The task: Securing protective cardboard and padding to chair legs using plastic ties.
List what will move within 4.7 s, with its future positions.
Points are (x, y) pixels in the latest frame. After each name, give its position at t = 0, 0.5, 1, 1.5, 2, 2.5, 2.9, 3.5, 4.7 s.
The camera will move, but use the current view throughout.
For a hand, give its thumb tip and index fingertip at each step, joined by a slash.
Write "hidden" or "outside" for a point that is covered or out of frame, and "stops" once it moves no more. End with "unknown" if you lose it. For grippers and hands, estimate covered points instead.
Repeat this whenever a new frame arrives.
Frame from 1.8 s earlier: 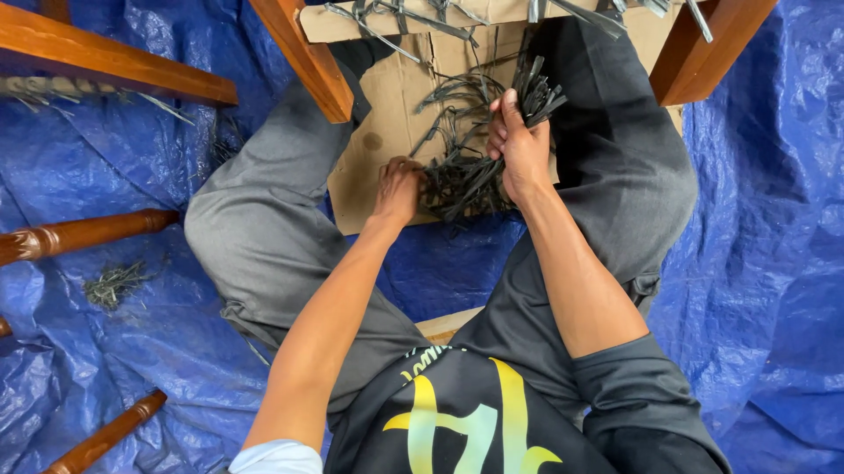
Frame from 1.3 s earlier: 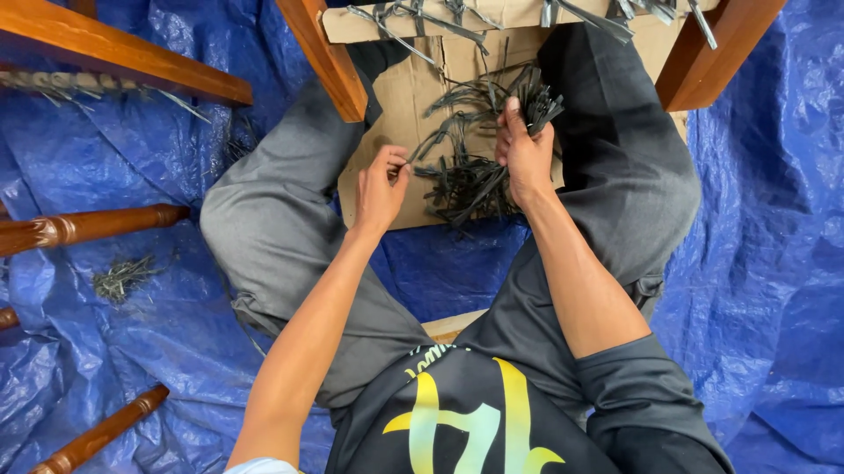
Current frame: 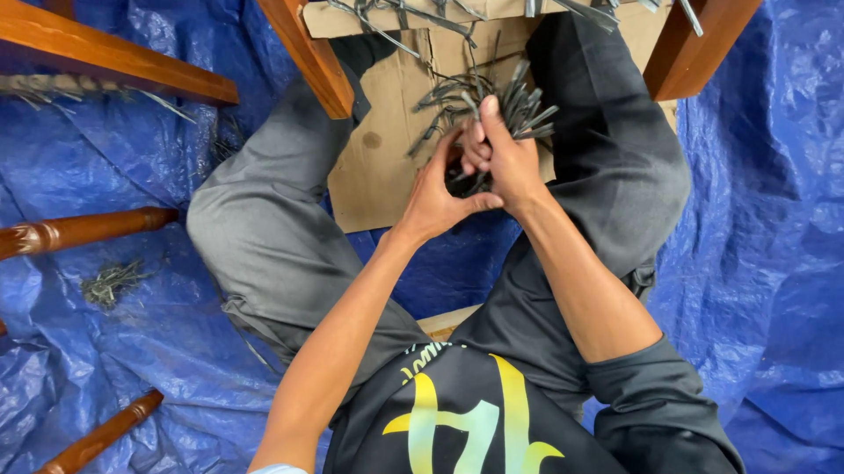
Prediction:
thick bundle of dark plastic ties: (496, 142) (520, 172) (490, 174) (408, 195) (420, 206) (386, 153) (378, 160) (359, 164) (361, 164)
thin bunch of dark plastic ties: (451, 99) (451, 99) (451, 99) (451, 99) (451, 99) (451, 99) (451, 99) (451, 99) (455, 134)
left hand: (497, 198)/(463, 119) (424, 206)/(419, 193) (346, 209)/(316, 175) (414, 282)/(405, 236) (416, 258)/(414, 262) (395, 185)/(399, 193) (385, 177)/(377, 188) (376, 189)/(328, 165) (418, 134)/(423, 122)
right hand: (491, 102)/(482, 137) (570, 75)/(558, 131) (509, 94)/(517, 151) (353, 150)/(382, 189) (377, 139)/(390, 169) (372, 154)/(380, 145) (417, 180)/(420, 166) (472, 166)/(475, 161) (423, 157)/(426, 159)

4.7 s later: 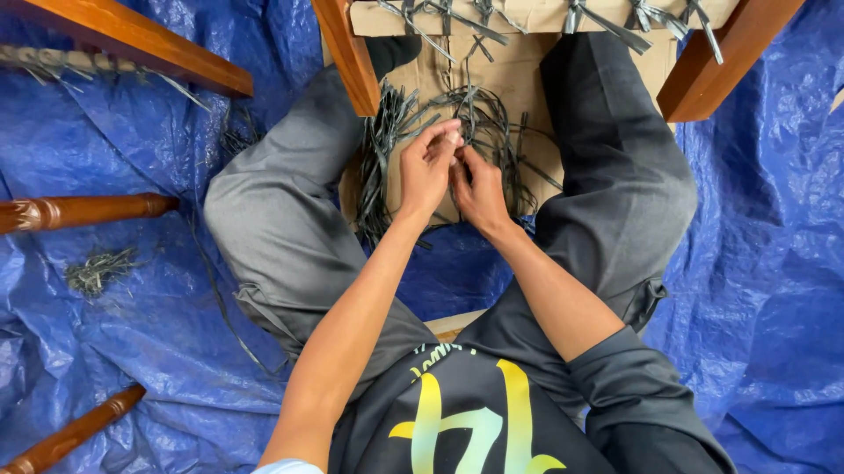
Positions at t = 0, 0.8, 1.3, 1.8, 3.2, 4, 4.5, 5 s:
thin bunch of dark plastic ties: (485, 138) (516, 148) (526, 149) (519, 150) (586, 132) (594, 127) (591, 117) (518, 157)
left hand: (453, 135)/(457, 124) (462, 195)/(460, 185) (431, 206)/(417, 184) (423, 207)/(428, 201) (499, 196)/(511, 181) (479, 169)/(495, 152) (480, 158)/(487, 148) (461, 169)/(464, 144)
right hand: (454, 158)/(455, 161) (539, 80)/(517, 93) (577, 84)/(545, 106) (555, 95)/(526, 115) (653, 63)/(631, 119) (644, 71)/(621, 126) (607, 76)/(602, 115) (520, 118)/(503, 139)

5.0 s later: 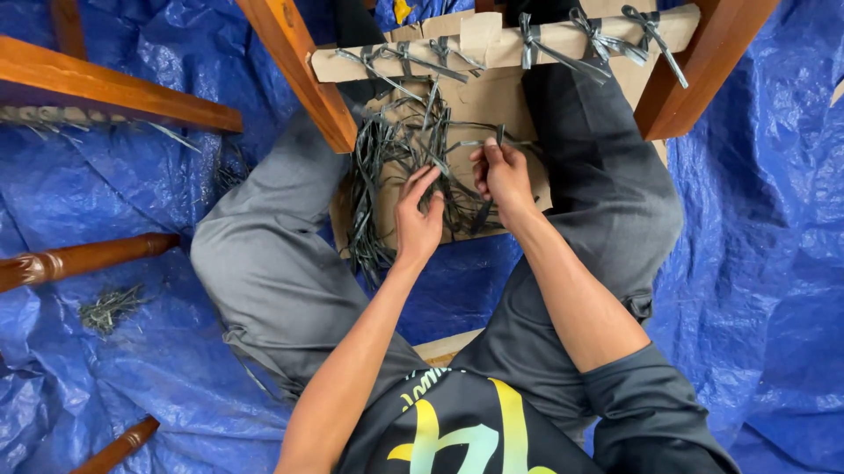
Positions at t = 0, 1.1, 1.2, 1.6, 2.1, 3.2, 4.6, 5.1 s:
thin bunch of dark plastic ties: (488, 178) (501, 163) (500, 163) (502, 171) (492, 177) (494, 164) (504, 175) (498, 172)
left hand: (436, 193)/(436, 168) (434, 238)/(440, 231) (433, 237)/(440, 232) (431, 236)/(430, 231) (419, 187)/(419, 182) (485, 145)/(491, 119) (437, 212)/(444, 201) (444, 136)/(439, 117)
right hand: (489, 138)/(475, 160) (536, 115)/(510, 113) (540, 114)/(513, 116) (548, 109)/(520, 130) (498, 125)/(493, 142) (488, 122)/(490, 138) (533, 113)/(513, 127) (496, 115)/(505, 137)

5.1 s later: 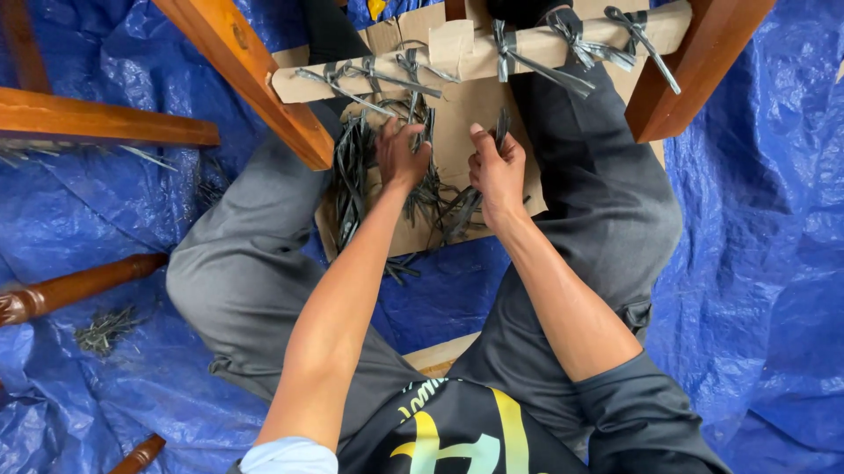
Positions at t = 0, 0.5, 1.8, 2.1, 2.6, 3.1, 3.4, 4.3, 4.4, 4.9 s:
thin bunch of dark plastic ties: (480, 187) (475, 189) (444, 197) (446, 203) (447, 199) (460, 201) (461, 202) (514, 181) (514, 181) (509, 176)
left hand: (427, 143)/(421, 123) (420, 175)/(418, 153) (424, 164)/(434, 169) (417, 169)/(423, 171) (427, 197)/(426, 193) (439, 219)/(437, 217) (441, 222)/(437, 222) (401, 197)/(399, 171) (409, 171)/(409, 148) (447, 173)/(437, 152)
right hand: (475, 128)/(486, 150) (480, 131)/(465, 151) (434, 171)/(431, 187) (437, 169)/(428, 174) (432, 169)/(430, 176) (460, 156)/(450, 168) (456, 157)/(451, 168) (528, 116)/(546, 147) (524, 115)/(542, 148) (508, 111)/(519, 139)

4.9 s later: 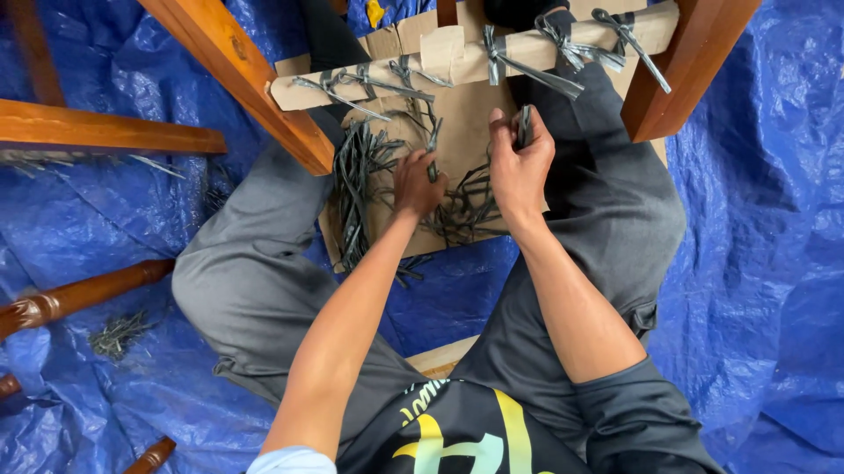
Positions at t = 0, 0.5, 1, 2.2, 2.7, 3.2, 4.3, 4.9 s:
thin bunch of dark plastic ties: (498, 174) (477, 194) (479, 196) (434, 174) (453, 186) (448, 206) (464, 190) (435, 208)
left hand: (443, 173)/(433, 153) (416, 213)/(421, 204) (398, 223)/(403, 213) (341, 227)/(343, 217) (344, 223)/(336, 218) (382, 237)/(370, 232) (376, 226)/(375, 214) (390, 204)/(396, 198)
right hand: (496, 111)/(507, 138) (470, 145)/(462, 160) (480, 146)/(467, 153) (424, 137)/(434, 122) (448, 142)/(447, 150) (430, 168)/(419, 189) (461, 153)/(448, 156) (410, 185)/(406, 189)

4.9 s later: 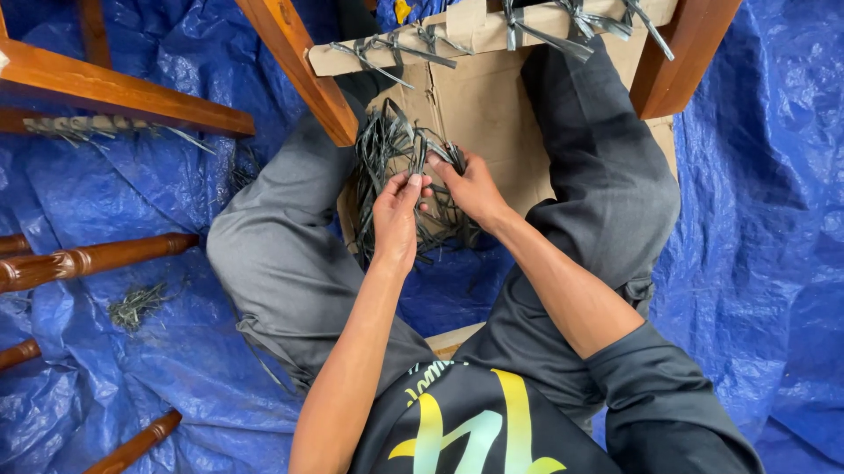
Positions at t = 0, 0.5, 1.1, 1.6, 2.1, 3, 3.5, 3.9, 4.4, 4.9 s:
thin bunch of dark plastic ties: (458, 184) (458, 184) (465, 170) (471, 173) (490, 167) (449, 181) (504, 163) (528, 155) (538, 155) (561, 135)
left hand: (415, 178)/(421, 174) (417, 178)/(424, 178) (417, 182)/(429, 186) (431, 223)/(442, 228) (417, 230)/(431, 235) (434, 190)/(435, 206) (441, 217)/(439, 225) (425, 223)/(424, 206) (438, 233)/(441, 225) (423, 214)/(418, 204)
right hand: (434, 160)/(430, 166) (427, 162)/(426, 168) (455, 140)/(453, 155) (479, 129)/(452, 134) (506, 108)/(483, 116) (427, 148)/(419, 176) (508, 102)/(502, 130) (565, 90)/(544, 125) (581, 75)/(556, 115) (597, 83)/(574, 126)

